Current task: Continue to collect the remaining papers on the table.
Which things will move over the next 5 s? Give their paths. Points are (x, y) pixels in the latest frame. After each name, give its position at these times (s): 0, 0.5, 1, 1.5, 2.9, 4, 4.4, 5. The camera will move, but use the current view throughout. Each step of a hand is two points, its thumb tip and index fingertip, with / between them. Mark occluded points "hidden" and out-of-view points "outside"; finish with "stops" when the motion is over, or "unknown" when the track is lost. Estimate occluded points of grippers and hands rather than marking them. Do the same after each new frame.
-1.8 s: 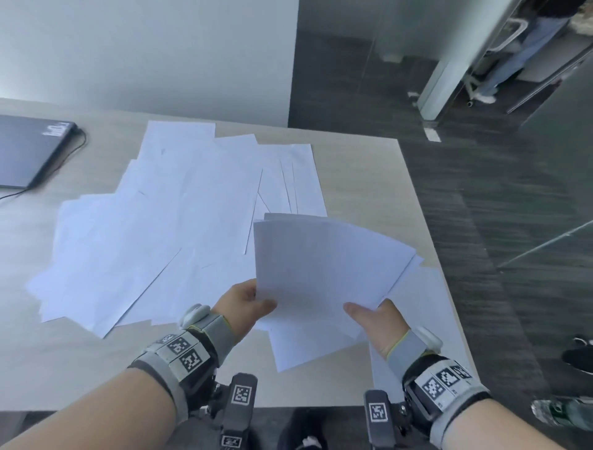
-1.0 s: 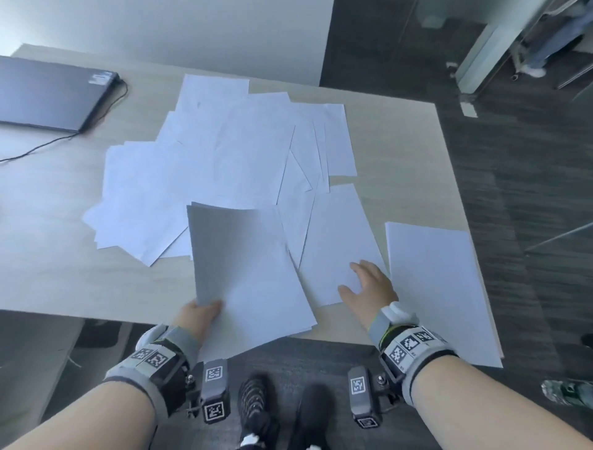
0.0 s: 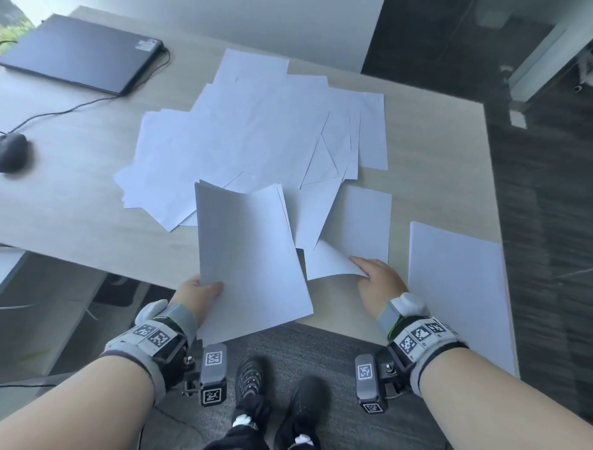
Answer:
sheaf of white paper: (250, 258) (273, 246) (260, 236) (180, 205) (170, 200) (179, 198) (200, 200) (222, 194)
white paper sheet: (350, 234) (393, 196) (258, 230) hidden hidden hidden hidden hidden
few white paper sheets: hidden hidden hidden (267, 179) (269, 206) (263, 191) (278, 131) (227, 196)
left hand: (219, 285)/(222, 283) (241, 268)/(244, 262) (239, 254)/(240, 258) (164, 229)/(159, 232) (150, 224)/(148, 223) (161, 223)/(161, 220) (176, 223)/(177, 216) (205, 196)/(202, 216)
right hand: (363, 276)/(348, 257) (385, 233)/(380, 214) (263, 289)/(244, 270) (269, 232)/(277, 205) (287, 230)/(281, 224) (275, 223)/(273, 227) (305, 140)/(302, 143) (218, 243)/(218, 220)

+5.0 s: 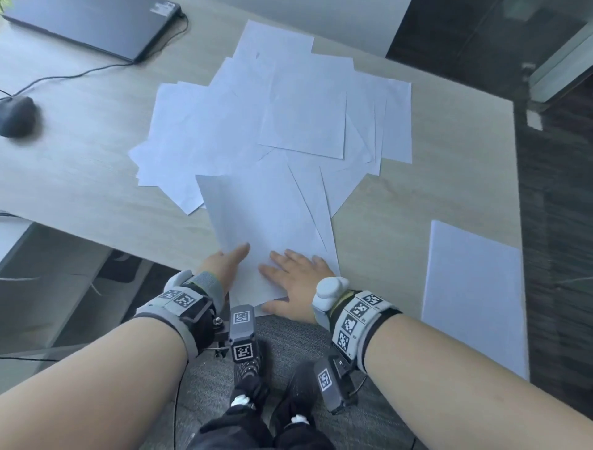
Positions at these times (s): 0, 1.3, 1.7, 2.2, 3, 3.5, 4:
sheaf of white paper: (271, 237) (359, 210) (372, 169) (467, 180) (503, 151) (529, 99) (529, 99)
white paper sheet: (306, 109) (306, 109) (306, 109) (306, 109) (306, 109) (336, 92) (411, 139)
left hand: (249, 237)/(238, 253) (298, 219)/(304, 211) (326, 199)/(323, 205) (382, 181)/(371, 179) (366, 145)/(335, 114) (347, 114)/(342, 118) (424, 168)/(411, 150)
right hand: (265, 304)/(262, 266) (361, 220)/(358, 211) (379, 229)/(377, 224) (464, 224)/(460, 221) (508, 192)/(510, 188) (450, 143)/(449, 137) (469, 153)/(462, 161)

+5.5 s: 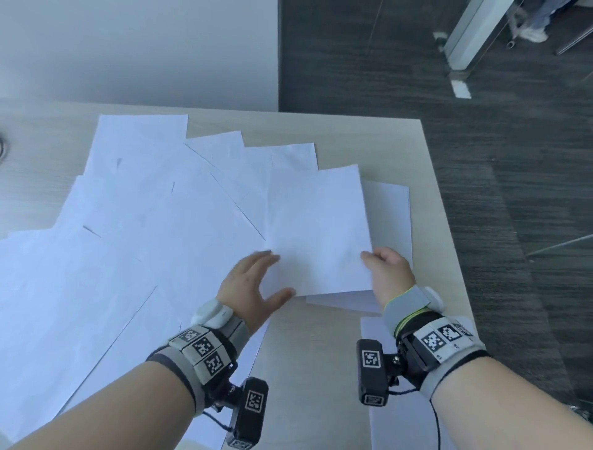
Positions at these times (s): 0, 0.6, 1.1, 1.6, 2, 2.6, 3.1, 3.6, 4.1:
white paper sheet: (317, 232) (346, 225) (346, 225) (346, 225) (346, 225) hidden hidden hidden hidden
few white paper sheets: hidden (249, 225) (236, 216) (217, 214) (283, 216) (304, 210) (387, 171) (353, 198) (358, 196)
left hand: (295, 287)/(277, 252) (243, 280)/(199, 244) (221, 276)/(185, 238) (205, 292)/(197, 251) (155, 271)/(134, 240) (247, 220)/(255, 210) (321, 195)/(320, 177) (310, 210)/(310, 203) (285, 219)/(282, 206)
right hand: (364, 256)/(371, 269) (370, 257)/(374, 247) (276, 248)/(286, 236) (250, 251)/(253, 251) (327, 252)/(320, 249) (341, 287)/(337, 273) (387, 239)/(391, 237) (392, 228)/(392, 220) (406, 243)/(417, 229)

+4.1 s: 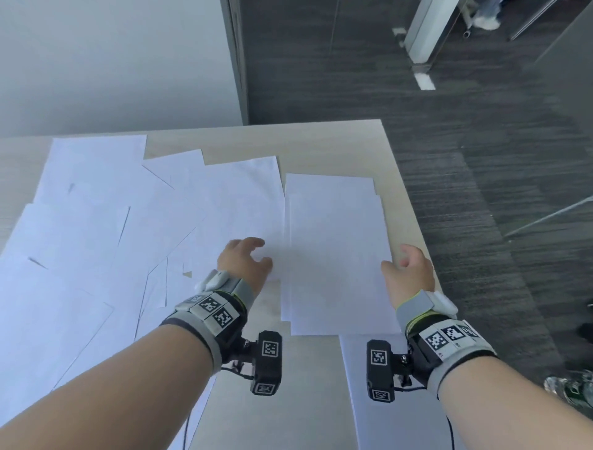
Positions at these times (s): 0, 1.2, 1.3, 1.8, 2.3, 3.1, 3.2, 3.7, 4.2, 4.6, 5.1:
white paper sheet: (243, 213) (248, 236) (261, 243) (345, 252) (349, 247) stops
few white paper sheets: (176, 209) (176, 209) (176, 209) (176, 209) (176, 209) (176, 218) (182, 219) (193, 217) (239, 198) (285, 216) (305, 272)
left hand: (265, 255)/(261, 239) (260, 290)/(243, 251) (272, 305)/(257, 258) (311, 298)/(307, 264) (303, 290)/(301, 258) (168, 296)/(151, 254) (176, 298)/(162, 255) (179, 298)/(168, 251) (167, 300)/(140, 254) (169, 265)/(152, 239) (218, 282)/(219, 289)
right hand: (388, 263)/(398, 247) (281, 222)/(274, 236) (285, 245)/(283, 250) (383, 262)/(390, 268) (393, 262)/(403, 247) (197, 255)/(207, 238) (190, 253)/(205, 235) (200, 232)/(204, 240) (265, 230)/(261, 234) (323, 249)/(320, 261) (359, 282)/(364, 299)

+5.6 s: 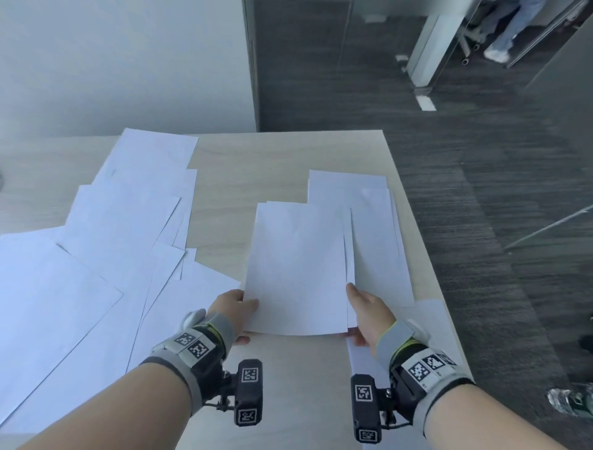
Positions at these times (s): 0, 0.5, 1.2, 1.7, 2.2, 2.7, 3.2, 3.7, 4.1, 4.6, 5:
few white paper sheets: (299, 269) (348, 231) (340, 231) stops
bunch of white paper sheets: hidden hidden (58, 315) (34, 329) (7, 337) (69, 322) (76, 324) (76, 330) (77, 333) (60, 342) (92, 357)
left hand: (253, 302)/(255, 304) (298, 270)/(290, 257) (231, 288)/(230, 273) (157, 335)/(135, 300) (137, 328)/(110, 293) (43, 323)/outside (58, 318)/(17, 310) (71, 315)/(47, 312) (70, 308)/(63, 313) (68, 318)/(74, 311) (72, 308)/(82, 321)
right hand: (347, 285)/(340, 300) (385, 262)/(379, 262) (377, 261)/(377, 251) (242, 283)/(241, 277) (201, 280)/(204, 274) (186, 287)/(195, 280) (159, 293)/(164, 290) (159, 290)/(161, 289) (157, 290)/(159, 290) (160, 292)/(169, 288) (182, 308)/(179, 296)

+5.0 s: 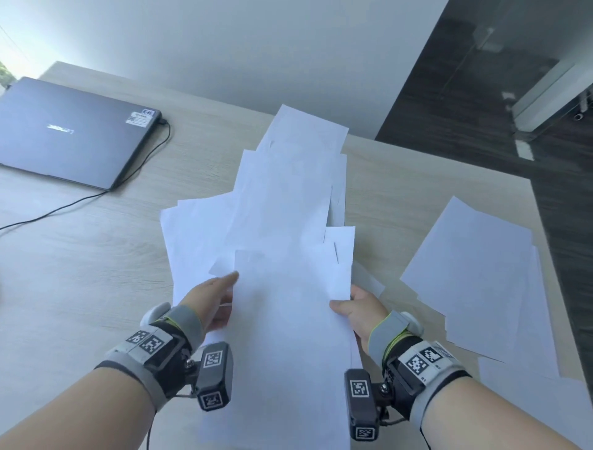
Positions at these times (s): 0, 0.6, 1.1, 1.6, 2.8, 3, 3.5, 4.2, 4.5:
bunch of white paper sheets: (289, 339) (330, 310) (356, 315) (443, 238) (477, 279) (482, 280) (487, 279) stops
left hand: (239, 275)/(239, 289) (264, 313)/(267, 316) (298, 287)/(281, 257) (403, 257)/(384, 235) (441, 277)/(433, 267) (425, 283)/(414, 260) (453, 308)/(446, 285) (324, 294)/(323, 275) (257, 300)/(236, 265)
right hand: (330, 306)/(327, 294) (380, 297)/(376, 293) (389, 305)/(387, 300) (472, 280)/(470, 271) (524, 320)/(520, 318) (553, 325)/(548, 316) (546, 322)/(542, 309) (454, 308)/(448, 301) (380, 292)/(374, 287)

